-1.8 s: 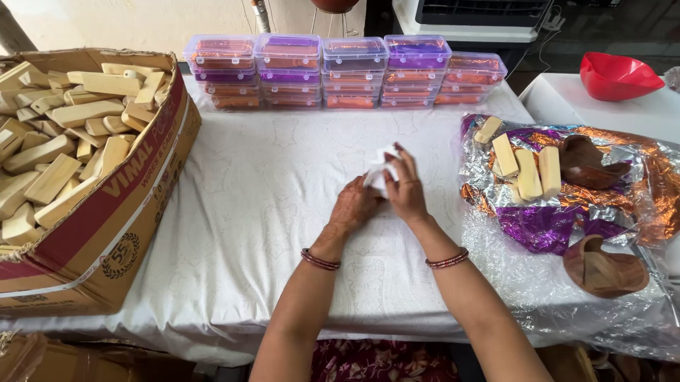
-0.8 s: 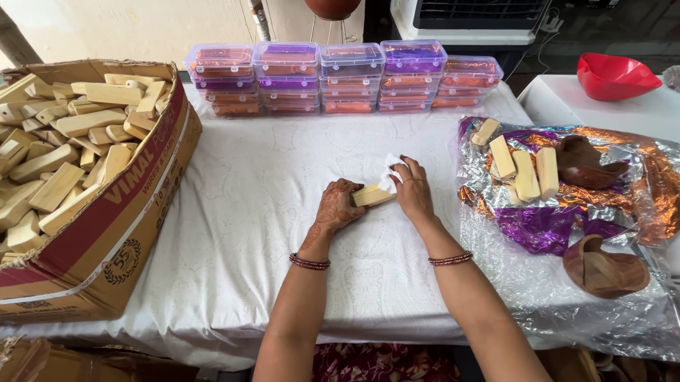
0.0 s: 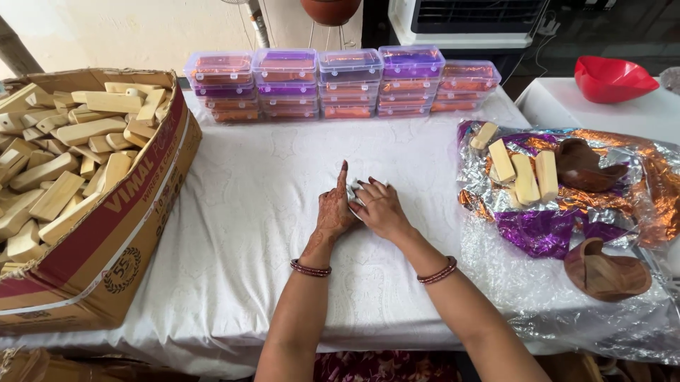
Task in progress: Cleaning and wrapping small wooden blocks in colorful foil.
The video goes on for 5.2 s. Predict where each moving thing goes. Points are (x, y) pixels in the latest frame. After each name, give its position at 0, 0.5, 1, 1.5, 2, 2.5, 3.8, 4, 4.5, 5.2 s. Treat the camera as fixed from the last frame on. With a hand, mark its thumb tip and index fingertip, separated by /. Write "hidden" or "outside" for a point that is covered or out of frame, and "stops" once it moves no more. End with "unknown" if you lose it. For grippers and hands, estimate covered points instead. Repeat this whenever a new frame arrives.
white cloth: (355, 192) (361, 190) (380, 175) (376, 180) (387, 162) (419, 150) (350, 194) (365, 179) (354, 195) (367, 190)
pale wooden block: (368, 198) (367, 197) (366, 197) (367, 187) (368, 177) (387, 191) (370, 208) (368, 211) (369, 179) hidden
left hand: (358, 210)/(341, 162) (366, 202)/(348, 169) (372, 211)/(344, 159) (376, 207)/(366, 165) (371, 186)/(364, 170) (389, 203)/(371, 170) (352, 178)/(368, 174) (363, 191)/(367, 182) (357, 185)/(373, 186) (379, 218)/(353, 165)
right hand: (353, 205)/(358, 192) (360, 192)/(354, 180) (381, 179)/(380, 169) (374, 193)/(373, 182) (390, 174)/(390, 163) (409, 162)/(407, 157) (350, 200)/(347, 191) (361, 190)/(362, 169) (345, 217)/(340, 194) (368, 194)/(364, 185)

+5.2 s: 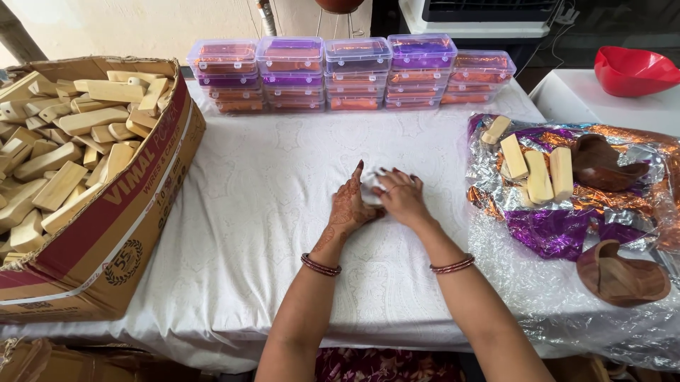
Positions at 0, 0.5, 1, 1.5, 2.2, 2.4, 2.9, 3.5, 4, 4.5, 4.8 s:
white cloth: (373, 188) (367, 192) (363, 198) (382, 176) (364, 185) (368, 190) (367, 187) (379, 175) (402, 182) (371, 196) (400, 181)
left hand: (385, 217)/(359, 163) (368, 212)/(348, 161) (374, 215)/(351, 163) (381, 222)/(354, 161) (365, 200)/(355, 171) (379, 216)/(353, 164) (373, 208)/(356, 163) (376, 213)/(357, 165) (380, 221)/(356, 164) (373, 217)/(354, 165) (379, 222)/(353, 164)
right hand: (374, 192)/(370, 183) (373, 195)/(366, 195) (367, 203)/(365, 199) (398, 183)/(393, 176) (369, 193)/(369, 191) (373, 192)/(375, 196) (360, 201)/(365, 200) (385, 182)/(389, 174) (398, 185)/(403, 188) (373, 196)/(376, 194) (402, 181)/(410, 180)

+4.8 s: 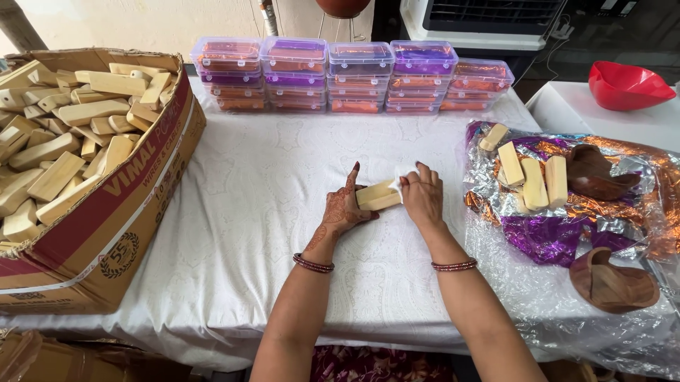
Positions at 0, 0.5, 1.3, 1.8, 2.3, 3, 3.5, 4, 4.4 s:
white cloth: (399, 180) (389, 185) (400, 185) (392, 189) (369, 198) (365, 188) (377, 176) (390, 174) (389, 183)
left hand: (377, 220)/(353, 162) (378, 218)/(356, 160) (379, 220)/(355, 162) (379, 220)/(357, 162) (361, 214)/(357, 162) (367, 210)/(356, 160) (382, 217)/(355, 160) (375, 220)/(354, 159) (373, 219)/(352, 157)
right hand: (401, 180)/(408, 180) (391, 184)/(393, 185) (399, 186)/(403, 185) (393, 190)/(395, 187) (362, 203)/(370, 197) (362, 198)/(364, 194) (376, 181)/(381, 171) (393, 171)/(395, 165) (392, 182)/(397, 180)

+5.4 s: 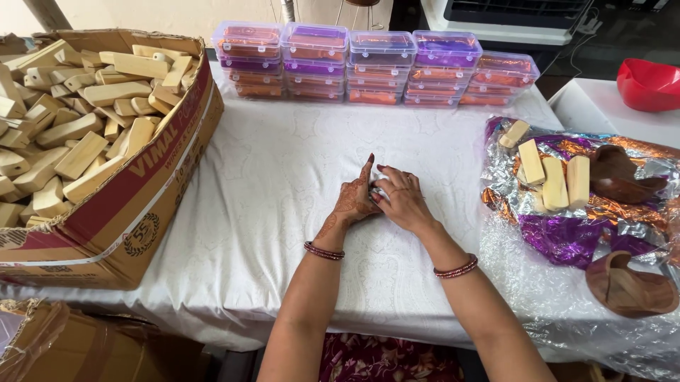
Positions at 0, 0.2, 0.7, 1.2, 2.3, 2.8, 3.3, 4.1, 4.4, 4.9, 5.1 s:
white cloth: (377, 189) (400, 188) (384, 192) (387, 185) (419, 186) (397, 187) (380, 187) (385, 185) (408, 161) (422, 179) (391, 179)
pale wooden block: (384, 191) (384, 191) (376, 188) (376, 189) (397, 190) (389, 193) hidden hidden (393, 192) (398, 190) (400, 188)
left hand: (385, 208)/(369, 155) (387, 214)/(370, 154) (387, 214)/(371, 156) (386, 209)/(367, 157) (391, 211)/(372, 153) (392, 212)/(370, 154) (386, 213)/(370, 156) (378, 204)/(360, 147) (389, 204)/(358, 143) (388, 208)/(376, 149) (394, 211)/(390, 166)
right hand: (374, 196)/(377, 187) (392, 186)/(396, 184) (383, 191)/(383, 187) (393, 177)/(393, 172) (423, 175)/(429, 180) (400, 183)/(405, 188) (374, 195)/(378, 189) (387, 184)/(390, 177) (420, 167)/(418, 157) (420, 180)/(422, 175) (401, 177)/(398, 168)

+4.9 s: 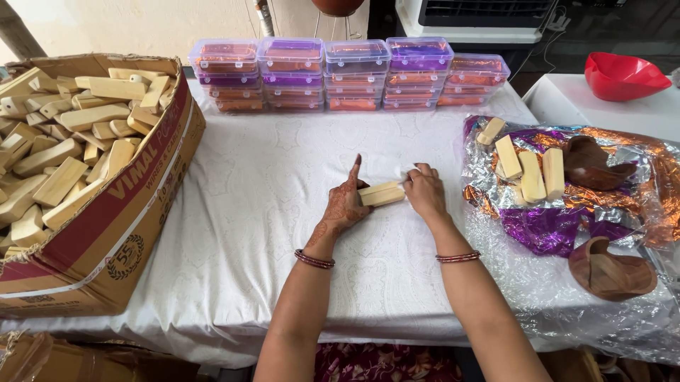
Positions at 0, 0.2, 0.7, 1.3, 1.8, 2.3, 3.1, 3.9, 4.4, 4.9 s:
white cloth: (405, 181) (374, 183) (404, 180) (406, 157) (391, 168) (380, 189) (400, 151) (399, 152) (396, 153) (380, 183)
pale wooden block: (381, 193) (383, 191) (386, 186) (386, 192) (384, 201) (370, 198) (384, 191) (370, 185) (380, 190) (366, 188)
left hand: (372, 211)/(357, 154) (380, 214)/(372, 170) (391, 199)/(377, 159) (375, 182)/(386, 176) (381, 189)/(388, 190) (379, 214)/(356, 157) (376, 180)/(386, 174) (356, 176)/(368, 168) (378, 186)/(379, 170) (374, 200)/(361, 169)
right hand: (403, 182)/(405, 177) (384, 181)/(380, 172) (397, 177)/(402, 167) (406, 165)/(407, 148) (389, 173)/(394, 158) (376, 186)/(378, 181) (406, 159)/(410, 141) (398, 162)/(405, 146) (394, 161)/(400, 142) (380, 178)/(386, 171)

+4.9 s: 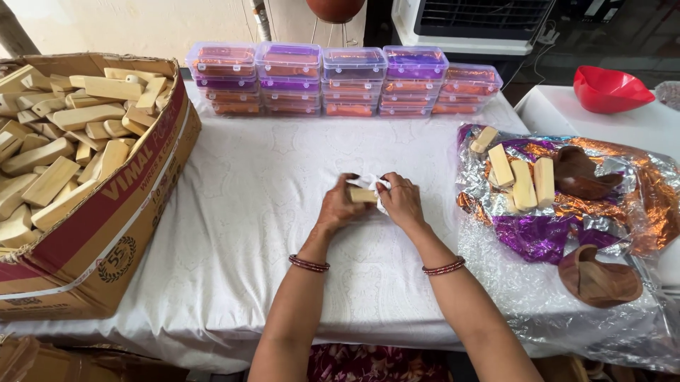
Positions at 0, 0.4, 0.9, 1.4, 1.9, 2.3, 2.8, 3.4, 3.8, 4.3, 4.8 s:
white cloth: (376, 190) (359, 190) (356, 197) (390, 184) (400, 166) (376, 200) (352, 203) (346, 195) (406, 164) (401, 173) (380, 199)
pale wooden block: (362, 195) (366, 189) (371, 181) (369, 196) (383, 192) (367, 204) (360, 181) (369, 182) (374, 195) (378, 206) (369, 207)
left hand: (370, 207)/(358, 177) (361, 187)/(370, 192) (354, 183)/(364, 176) (358, 187)/(371, 179) (385, 196)/(381, 180) (372, 222)/(360, 165) (346, 180)/(352, 173) (352, 183)/(373, 185) (361, 187)/(371, 172) (373, 194)/(382, 188) (378, 221)/(361, 184)
right hand: (376, 185)/(383, 179) (351, 209)/(355, 195) (345, 212)/(357, 197) (381, 187)/(398, 173) (400, 169)/(405, 160) (372, 199)/(374, 186) (348, 216)/(360, 201) (343, 222)/(343, 212) (400, 174)/(398, 167) (406, 170)/(406, 171) (378, 191)/(385, 187)

